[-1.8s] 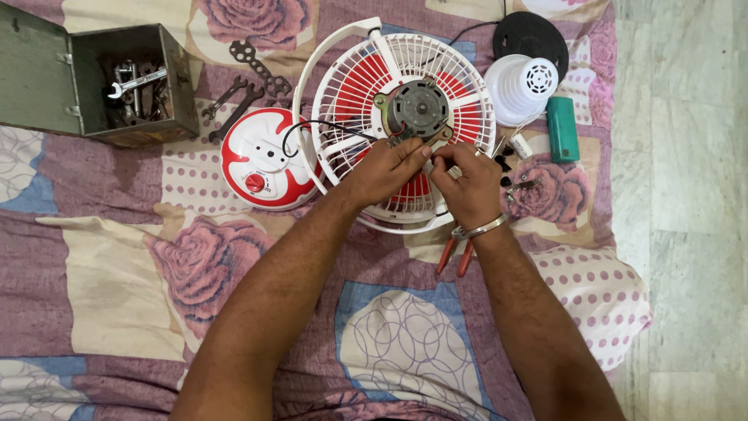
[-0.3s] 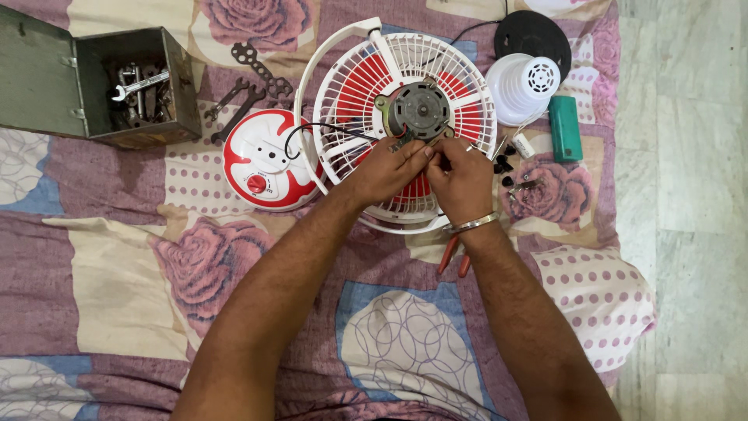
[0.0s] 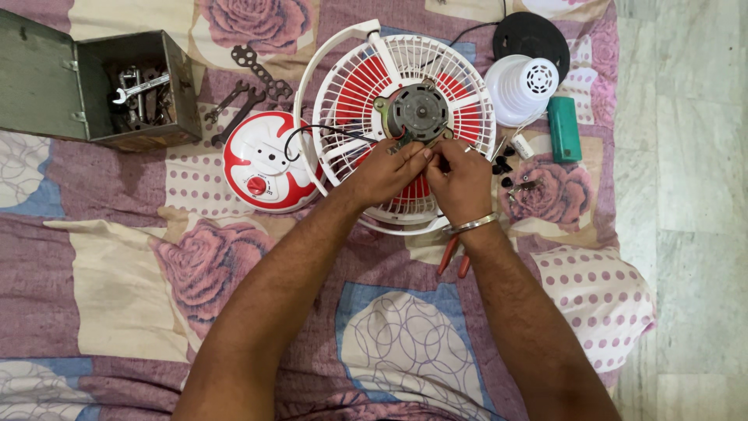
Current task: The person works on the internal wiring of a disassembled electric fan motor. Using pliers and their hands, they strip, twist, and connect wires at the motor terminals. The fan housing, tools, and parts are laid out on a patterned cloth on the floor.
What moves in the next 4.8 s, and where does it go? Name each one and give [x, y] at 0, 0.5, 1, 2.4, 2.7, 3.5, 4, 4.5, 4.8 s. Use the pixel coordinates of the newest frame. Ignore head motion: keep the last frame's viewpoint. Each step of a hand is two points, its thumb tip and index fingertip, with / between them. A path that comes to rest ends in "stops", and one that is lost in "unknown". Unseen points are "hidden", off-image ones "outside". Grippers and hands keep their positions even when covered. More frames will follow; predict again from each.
right hand: [430, 157]/[434, 153] [433, 159]/[434, 152] [439, 164]/[436, 148] [428, 171]/[433, 170] [430, 165]/[431, 160] stops

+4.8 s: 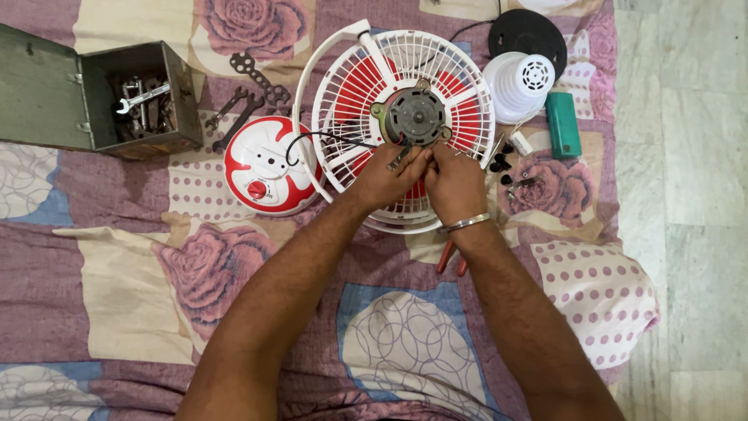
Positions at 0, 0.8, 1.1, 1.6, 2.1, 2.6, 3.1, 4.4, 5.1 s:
thin motor lead wires: [428, 153] [429, 152] [430, 153] [429, 156] [431, 164] [439, 158] [446, 155] [441, 151] [440, 156]
left hand: [430, 154]/[424, 168] [429, 154]/[424, 168] [430, 155]/[425, 167] [428, 146]/[426, 163] [432, 144]/[434, 156] [436, 161]/[438, 151] [438, 171]/[443, 149] [434, 160]/[436, 147] [436, 160]/[436, 149]
right hand: [430, 162]/[432, 160] [432, 159]/[435, 159] [431, 159]/[435, 160] [451, 162]/[441, 153] [440, 165]/[442, 153] [446, 159]/[450, 153] [449, 159]/[452, 153] [452, 155]/[443, 152] [447, 160]/[448, 148]

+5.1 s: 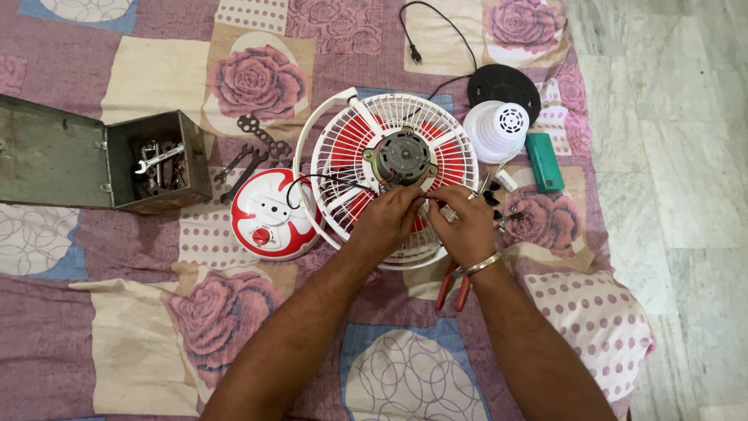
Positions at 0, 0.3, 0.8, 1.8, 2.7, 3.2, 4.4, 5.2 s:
left hand: [421, 203]/[420, 193] [421, 203]/[420, 192] [428, 230]/[427, 183] [435, 240]/[414, 201] [433, 239]/[411, 204] stops
right hand: [431, 202]/[430, 192] [430, 201]/[431, 193] [438, 193]/[439, 187] [423, 207]/[431, 197] [418, 211]/[430, 198] [422, 213]/[431, 199] stops

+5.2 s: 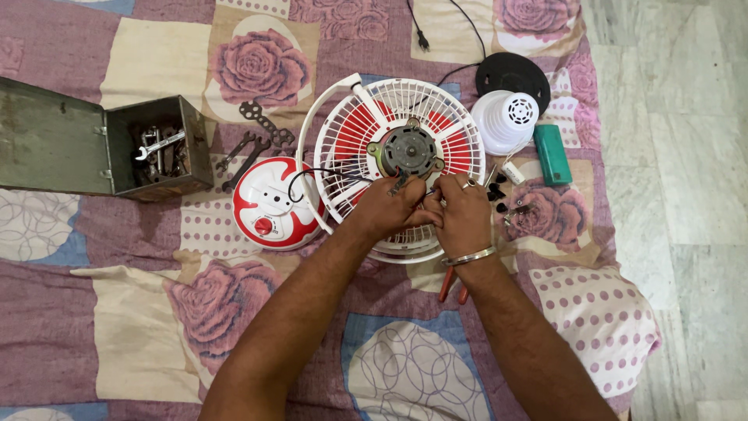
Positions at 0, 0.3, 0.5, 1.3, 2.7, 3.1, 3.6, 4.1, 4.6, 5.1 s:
left hand: [437, 228]/[414, 197] [437, 227]/[415, 196] [440, 234]/[423, 202] [432, 212]/[420, 200] [425, 199]/[438, 186] [431, 205]/[438, 191] [438, 207]/[441, 192] [437, 211]/[444, 199] [435, 207]/[438, 200] [434, 214]/[444, 200]
right hand: [429, 206]/[437, 189] [430, 206]/[440, 190] [440, 191]/[451, 187] [502, 213]/[495, 207] [482, 217]/[471, 216] [490, 210]/[486, 219] [483, 206]/[477, 217] [475, 208]/[468, 213] stops

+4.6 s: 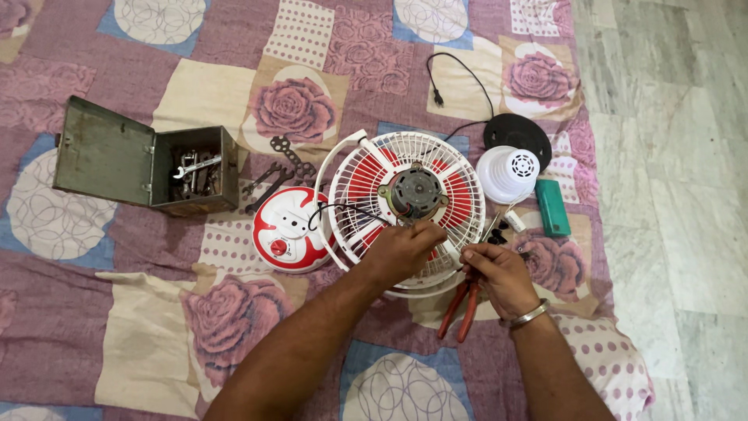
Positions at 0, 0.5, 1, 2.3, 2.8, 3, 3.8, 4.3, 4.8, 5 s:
thin motor lead wires: [421, 222] [419, 225] [419, 229] [403, 227] [399, 218] [401, 221] [405, 217] [407, 221] [405, 218] [402, 217]
left hand: [437, 245]/[440, 238] [435, 250]/[445, 238] [439, 259]/[444, 247] [397, 261]/[400, 232] [393, 225]/[393, 215] [400, 227]/[398, 219] [403, 222]/[401, 216] [405, 227]/[405, 219] [403, 233]/[402, 212] [401, 234]/[404, 212]
right hand: [470, 255]/[464, 252] [472, 254]/[467, 252] [494, 246]/[489, 263] [587, 251]/[595, 239] [525, 243]/[531, 235] [515, 243]/[520, 237] [514, 245]/[520, 240] [511, 246]/[517, 243] stops

